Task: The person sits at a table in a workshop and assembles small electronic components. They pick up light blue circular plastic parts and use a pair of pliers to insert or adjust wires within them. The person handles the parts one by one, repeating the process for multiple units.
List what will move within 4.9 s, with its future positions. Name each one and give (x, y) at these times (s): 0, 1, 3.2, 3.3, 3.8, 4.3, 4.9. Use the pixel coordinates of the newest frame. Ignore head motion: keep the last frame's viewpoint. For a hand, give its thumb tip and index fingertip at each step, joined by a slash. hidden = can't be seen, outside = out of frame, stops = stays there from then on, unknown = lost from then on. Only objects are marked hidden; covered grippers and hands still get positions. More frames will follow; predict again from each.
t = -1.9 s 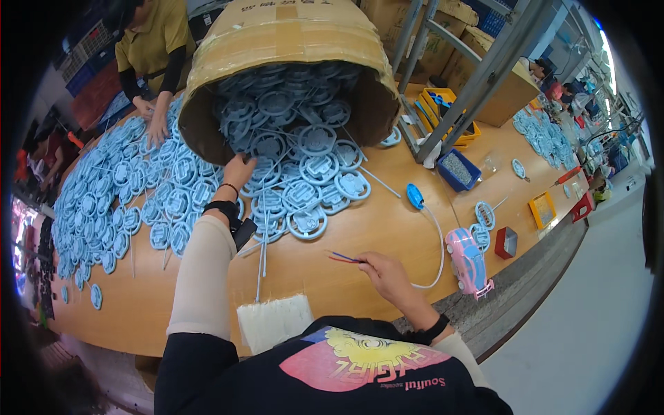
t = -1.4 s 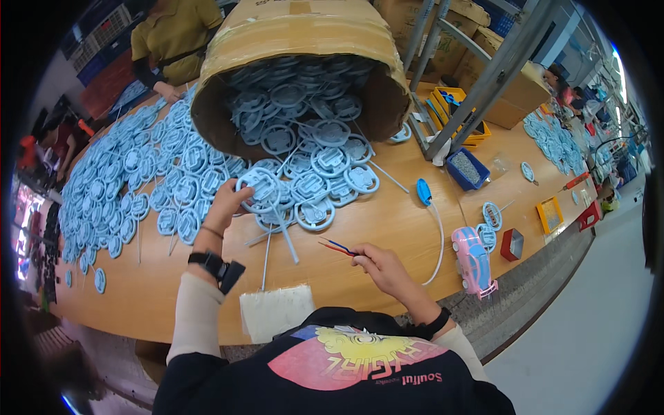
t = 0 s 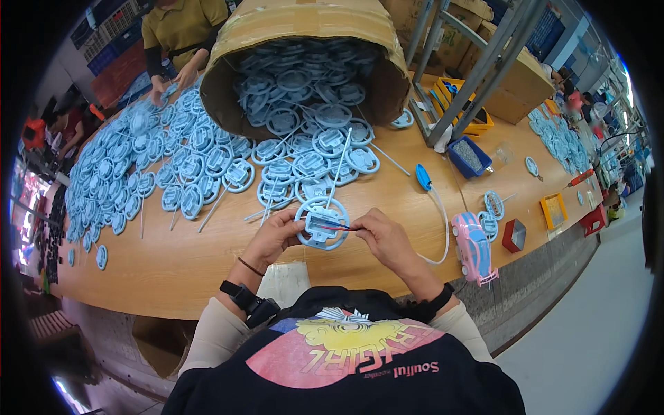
red and blue test leads on white cable: (344, 228) (321, 231) (326, 229) (325, 229) (325, 228) (300, 236) (334, 223)
light blue steering-wheel remote: (323, 223) (303, 224) hidden hidden hidden hidden hidden
light blue steering-wheel remote: hidden hidden (304, 221) (303, 221) (305, 221) (257, 220) hidden
left hand: (303, 221)/(310, 216) (282, 215)/(302, 212) (280, 222)/(289, 212) (278, 220)/(288, 212) (277, 214)/(293, 213) (230, 210)/(245, 203) (273, 217)/(291, 200)
right hand: (358, 233)/(355, 227) (335, 236)/(333, 233) (341, 235)/(337, 229) (340, 235)/(337, 229) (337, 236)/(334, 231) (319, 241)/(317, 236) (346, 232)/(346, 226)

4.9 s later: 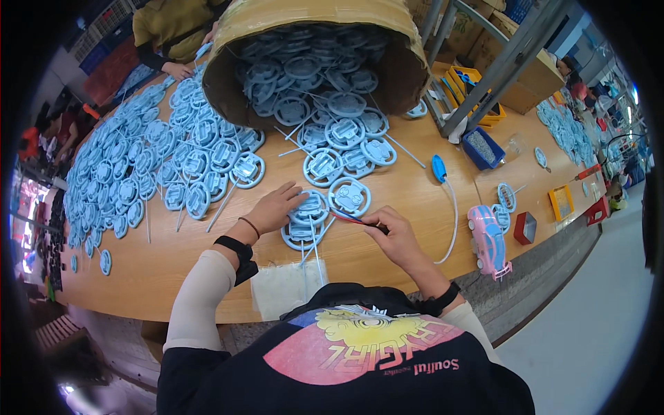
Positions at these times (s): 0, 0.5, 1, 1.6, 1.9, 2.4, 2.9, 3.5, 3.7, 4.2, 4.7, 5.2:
red and blue test leads on white cable: (355, 220) (346, 214) (356, 205) (340, 204) (362, 213) (350, 219) (341, 229) (351, 216) (355, 219) (353, 219) (349, 213) (357, 219)
light blue steering-wheel remote: (309, 206) (292, 202) (353, 217) (351, 232) (336, 208) (334, 213) (334, 222) hidden hidden hidden hidden hidden
light blue steering-wheel remote: (302, 233) (302, 233) (302, 233) (302, 233) (302, 233) (302, 233) (302, 233) (302, 233) (311, 230) (290, 228) (305, 201) (339, 210)
left hand: (287, 213)/(305, 195) (292, 212)/(279, 200) (340, 241)/(333, 220) (305, 217)/(316, 214) (302, 204)/(311, 201) (306, 209)/(314, 204) (298, 211)/(318, 211) (242, 188)/(249, 179) (298, 233)/(307, 208) (279, 230)/(277, 212) (268, 199)/(276, 195) (308, 207)/(316, 201)
right hand: (368, 229)/(368, 223) (359, 227)/(358, 216) (351, 207)/(349, 200) (351, 215)/(345, 203) (368, 221)/(367, 208) (365, 223)/(367, 219) (353, 234)/(356, 228) (364, 224)/(365, 220) (362, 225)/(364, 219) (365, 226)/(368, 220) (361, 222)/(364, 216) (367, 225)/(370, 220)

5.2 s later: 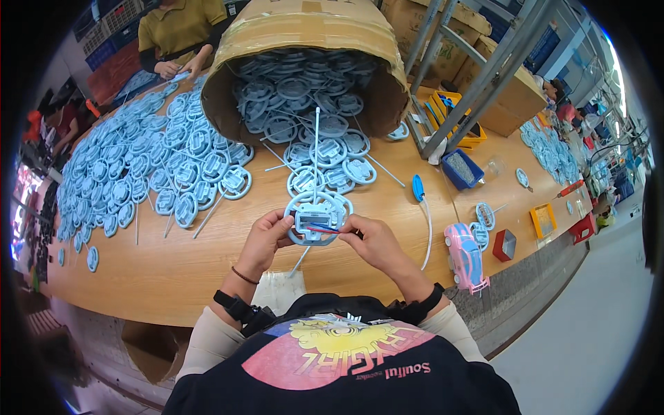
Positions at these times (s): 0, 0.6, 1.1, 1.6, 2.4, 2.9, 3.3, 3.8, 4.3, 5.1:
red and blue test leads on white cable: (334, 230) (319, 244) (309, 251) (348, 219) (341, 223) (326, 239) (324, 239) (313, 245) (337, 233) (337, 240)
light blue steering-wheel remote: (314, 218) (322, 229) (294, 242) hidden hidden hidden hidden hidden hidden hidden
light blue steering-wheel remote: (338, 206) (338, 206) (338, 206) (338, 206) (320, 243) (303, 229) (306, 229) (292, 239) hidden hidden
light blue steering-wheel remote: (306, 182) (306, 182) (306, 182) (306, 182) (306, 182) (306, 182) (306, 182) (306, 182) (306, 182) (295, 236)
left hand: (289, 218)/(297, 213) (283, 226)/(300, 224) (256, 228)/(270, 227) (308, 252)/(299, 244) (301, 232)/(308, 227) (283, 222)/(291, 217) (284, 222)/(294, 220) (267, 224)/(283, 228) (272, 181)/(269, 177) (288, 233)/(287, 235)
right hand: (343, 236)/(346, 232) (331, 247)/(334, 243) (320, 253)/(323, 248) (352, 229)/(356, 221) (338, 236)/(344, 236) (336, 242)/(341, 239) (334, 242)/(338, 238) (321, 249)/(326, 245) (347, 239)/(350, 237) (348, 244)/(349, 242)

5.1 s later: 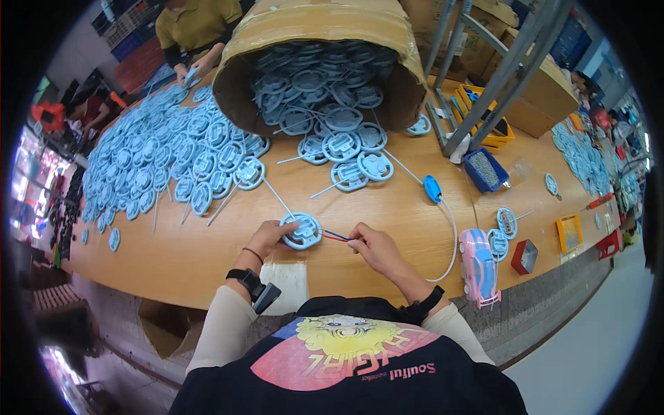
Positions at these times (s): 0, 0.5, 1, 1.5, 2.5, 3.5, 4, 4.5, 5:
red and blue test leads on white cable: (341, 238) (348, 264) (356, 264) (329, 257) (364, 247) (346, 227) (348, 231) (334, 239) (341, 237)
light blue steering-wheel remote: (301, 230) (331, 260) (340, 261) (292, 246) hidden hidden hidden hidden hidden
light blue steering-wheel remote: (341, 146) (341, 146) (341, 146) (341, 146) (342, 152) (329, 219) (331, 221) (322, 227) hidden
left hand: (297, 226)/(297, 228) (311, 258)/(314, 249) (311, 252)/(328, 251) (266, 227)/(281, 226) (344, 174)/(337, 145) (319, 216)/(323, 217) (317, 212)/(326, 212) (305, 216)/(322, 220) (229, 159)/(241, 154)
right hand: (352, 243)/(354, 240) (359, 264)/(359, 261) (365, 268)/(366, 264) (343, 262)/(346, 256) (372, 255)/(376, 253) (356, 231)/(362, 230) (358, 236)/(363, 234) (344, 245)/(348, 241) (349, 244)/(353, 242)

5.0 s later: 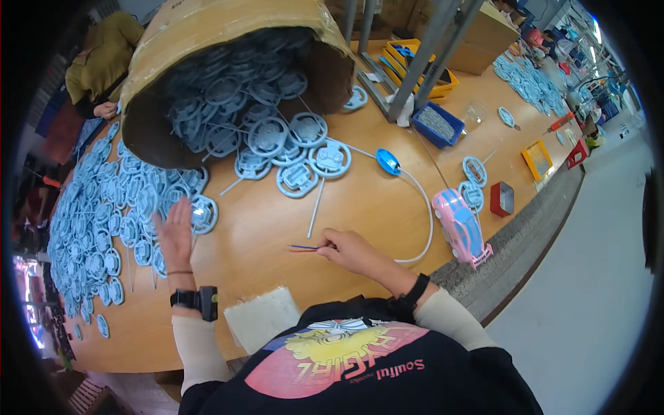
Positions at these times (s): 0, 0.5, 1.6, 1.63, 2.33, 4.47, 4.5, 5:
red and blue test leads on white cable: (310, 248) (319, 245) (298, 240) (296, 242) (313, 254) (315, 224) (314, 226) (328, 253)
light blue steering-wheel remote: (268, 136) (273, 130) (299, 270) (294, 268) (291, 258) hidden hidden hidden
light blue steering-wheel remote: (308, 130) (308, 130) (308, 130) (308, 130) (308, 130) (279, 204) (281, 215) (308, 252)
left hand: (168, 210)/(178, 198) (286, 140)/(269, 121) (270, 251)/(281, 235) (267, 248)/(280, 234) (273, 243)/(282, 234) (259, 206)/(262, 203) (258, 214)/(263, 211) (288, 240)/(294, 234)
right hand: (321, 253)/(324, 248) (327, 249)/(329, 243) (310, 245)/(313, 237) (309, 247)/(312, 239) (325, 255)/(329, 249) (326, 231)/(331, 226) (325, 231)/(330, 226) (341, 256)/(344, 250)

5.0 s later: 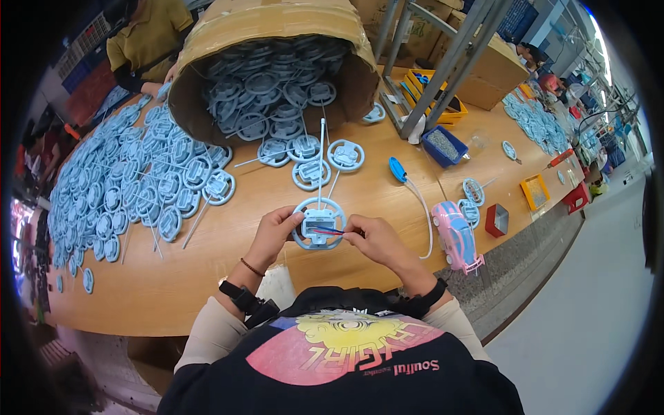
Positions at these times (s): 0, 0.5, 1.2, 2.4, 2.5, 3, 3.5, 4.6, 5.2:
red and blue test leads on white cable: (335, 232) (331, 230) (312, 236) (341, 235) (342, 234) (332, 221) (336, 231) (304, 256) (309, 273)
light blue steering-wheel remote: (319, 223) (316, 218) (303, 222) hidden hidden hidden hidden hidden hidden
light blue steering-wheel remote: (345, 156) (345, 156) (345, 156) (346, 158) (344, 161) (311, 208) (323, 219) (202, 192) hidden
left hand: (301, 214)/(307, 212) (297, 210)/(302, 207) (278, 211)/(299, 215) (332, 171)/(343, 158) (327, 168)/(333, 158) (290, 196)/(298, 198) (302, 212)/(309, 212) (182, 192)/(191, 189) (203, 189)/(209, 189)
right hand: (346, 236)/(349, 233) (341, 234)/(345, 231) (325, 238)/(330, 234) (351, 233)/(353, 233) (351, 232)/(353, 233) (344, 225)/(348, 223) (348, 236)/(350, 233) (317, 244)/(318, 240) (379, 122)/(377, 130)

